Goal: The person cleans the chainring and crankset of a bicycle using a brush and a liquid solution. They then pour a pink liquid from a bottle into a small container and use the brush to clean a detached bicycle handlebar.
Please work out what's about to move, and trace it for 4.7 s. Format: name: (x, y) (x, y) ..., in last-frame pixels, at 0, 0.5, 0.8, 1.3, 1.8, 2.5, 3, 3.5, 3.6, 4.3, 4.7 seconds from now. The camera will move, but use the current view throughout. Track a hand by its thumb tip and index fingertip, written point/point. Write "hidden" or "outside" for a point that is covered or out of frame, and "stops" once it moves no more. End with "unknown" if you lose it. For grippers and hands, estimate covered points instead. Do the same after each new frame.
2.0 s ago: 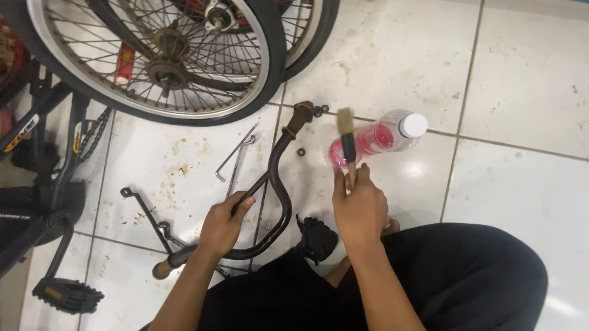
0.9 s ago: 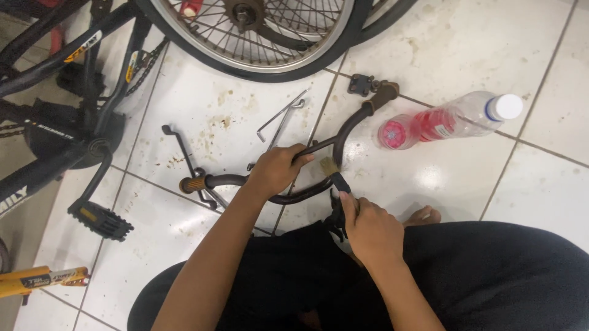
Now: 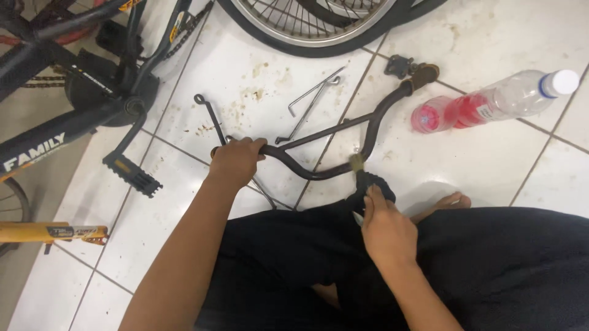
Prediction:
paintbrush with wooden handle: (364, 186) (331, 197) (342, 198) (360, 188) (354, 186) (356, 187) (345, 195) (363, 190) (335, 196) (306, 174) (317, 175)
left hand: (260, 154)/(262, 142) (273, 164)/(265, 135) (281, 176)/(275, 142) (270, 159)/(272, 145) (261, 156)/(272, 150) (271, 157)/(269, 151) (264, 157)/(268, 135) (264, 173)/(258, 143) (271, 179)/(270, 148) (246, 162)/(234, 142) (251, 161)/(235, 144)
right hand: (363, 198)/(368, 188) (337, 220)/(340, 197) (341, 217)/(346, 197) (359, 214)/(361, 193) (357, 208)/(354, 197) (352, 202)/(348, 193) (350, 208)/(342, 202) (355, 209)/(349, 197) (337, 212)/(330, 205) (316, 182)/(304, 177) (326, 182)/(312, 180)

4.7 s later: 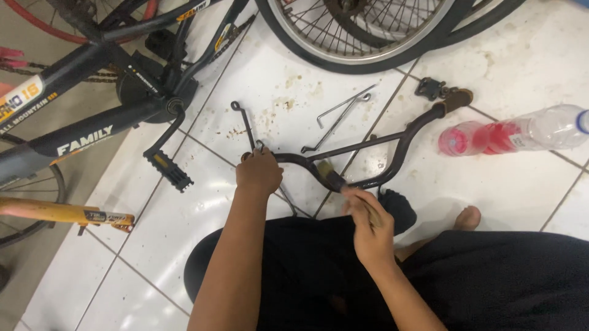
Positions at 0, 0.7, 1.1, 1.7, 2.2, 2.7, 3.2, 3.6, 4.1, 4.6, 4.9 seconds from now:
paintbrush with wooden handle: (345, 188) (356, 205) (350, 176) (365, 173) (398, 172) (376, 175) (326, 189) (323, 189) (350, 177) (405, 164) (405, 166)
right hand: (354, 195)/(339, 192) (361, 208)/(350, 205) (346, 200)/(339, 188) (365, 198)/(361, 185) (388, 191)/(381, 181) (369, 197)/(363, 189) (333, 209)/(325, 200) (329, 209)/(322, 202) (358, 200)/(348, 191) (396, 182)/(389, 174) (398, 183)/(393, 172)

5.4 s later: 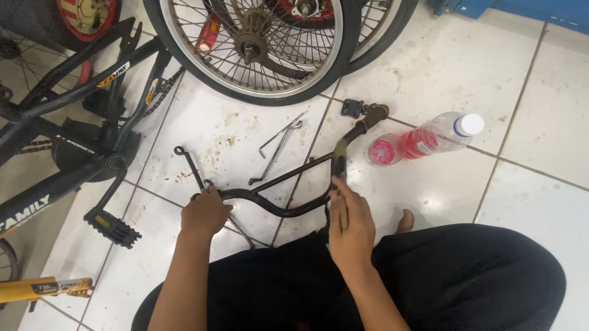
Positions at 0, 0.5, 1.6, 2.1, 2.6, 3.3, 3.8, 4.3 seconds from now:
paintbrush with wooden handle: (340, 175) (334, 184) (314, 190) (259, 217) (255, 219) (222, 222) (199, 222) (214, 217)
left hand: (229, 207)/(210, 190) (232, 203)/(213, 189) (228, 207)/(210, 189) (200, 221)/(209, 188) (205, 227)/(196, 196) (225, 228)/(195, 205) stops
right hand: (337, 195)/(334, 180) (329, 205)/(324, 195) (308, 212)/(302, 200) (267, 238)/(259, 227) (256, 242)/(249, 232) (221, 237)/(217, 230) (202, 235)/(200, 231) (217, 234)/(214, 227)

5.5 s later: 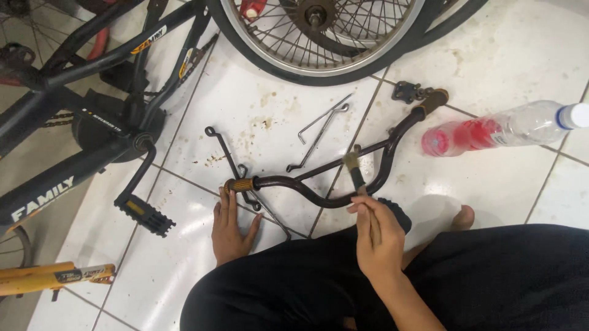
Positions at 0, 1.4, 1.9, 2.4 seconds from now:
paintbrush with wooden handle: (362, 190) (319, 206) (319, 201) (259, 212)
right hand: (358, 209)/(350, 201) (327, 227)/(319, 219) (326, 223)/(316, 216) (261, 229)/(256, 222)

